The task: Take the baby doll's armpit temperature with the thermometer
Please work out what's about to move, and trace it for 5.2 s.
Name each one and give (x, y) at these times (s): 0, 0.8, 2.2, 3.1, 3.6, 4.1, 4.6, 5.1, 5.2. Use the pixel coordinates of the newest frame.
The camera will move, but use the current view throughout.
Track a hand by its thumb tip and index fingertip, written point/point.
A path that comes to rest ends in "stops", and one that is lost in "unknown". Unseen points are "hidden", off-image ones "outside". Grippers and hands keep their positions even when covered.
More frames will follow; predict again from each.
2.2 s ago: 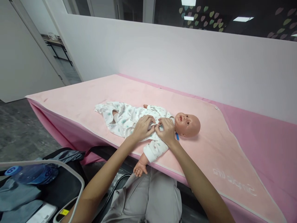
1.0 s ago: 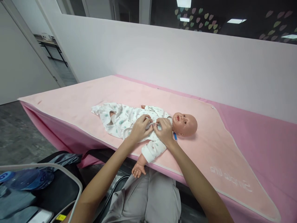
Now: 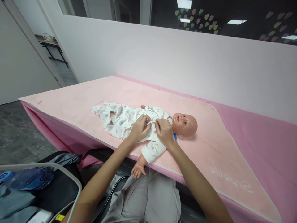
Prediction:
left hand: (150, 124)/(151, 122) (151, 124)/(153, 122) (149, 121)/(151, 123) (139, 127)/(141, 122) stops
right hand: (156, 123)/(154, 123) (156, 123)/(155, 124) (154, 124)/(155, 122) (147, 125)/(145, 121) (144, 123)/(145, 125) stops

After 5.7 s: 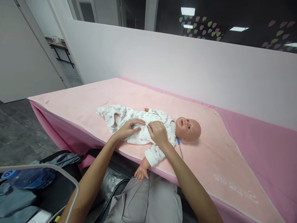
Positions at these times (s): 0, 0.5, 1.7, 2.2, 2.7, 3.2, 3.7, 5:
thermometer with blue cap: (180, 148) (180, 148) (189, 148) (185, 150) (196, 149) (217, 147) (177, 145) hidden
left hand: (142, 128)/(146, 125) (146, 118)/(150, 117) (160, 112)/(162, 111) (160, 113)/(163, 113) (160, 113)/(163, 113) (160, 113)/(163, 113) (160, 113)/(163, 113) (167, 126)/(168, 126)
right hand: (148, 126)/(149, 128) (152, 127)/(149, 125) (198, 145)/(196, 148) (187, 141)/(186, 153) unknown

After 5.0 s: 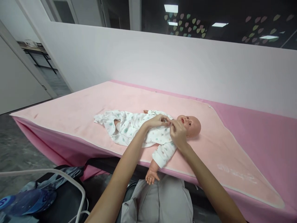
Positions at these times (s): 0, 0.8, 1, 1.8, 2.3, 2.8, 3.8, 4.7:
left hand: (170, 126)/(171, 125) (170, 122)/(172, 119) stops
right hand: (174, 127)/(167, 124) (171, 125)/(171, 119) (171, 125)/(171, 120) (170, 125)/(168, 120) (172, 125)/(170, 118) stops

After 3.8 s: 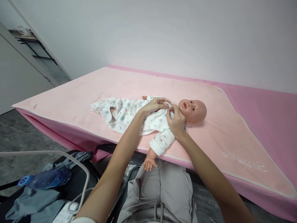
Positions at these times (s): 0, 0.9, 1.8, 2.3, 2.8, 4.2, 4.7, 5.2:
left hand: (169, 107)/(171, 103) (170, 107)/(172, 104) (170, 108)/(172, 105) (168, 110)/(172, 107) (167, 110)/(170, 107) (154, 113)/(157, 113) (156, 113)/(156, 114) (159, 116)/(159, 113)
right hand: (169, 111)/(169, 105) (171, 110)/(171, 103) (174, 111)/(171, 105) (174, 110)/(171, 104) (174, 110)/(170, 104) (164, 114)/(159, 109) (160, 114)/(159, 114) (160, 114)/(160, 113)

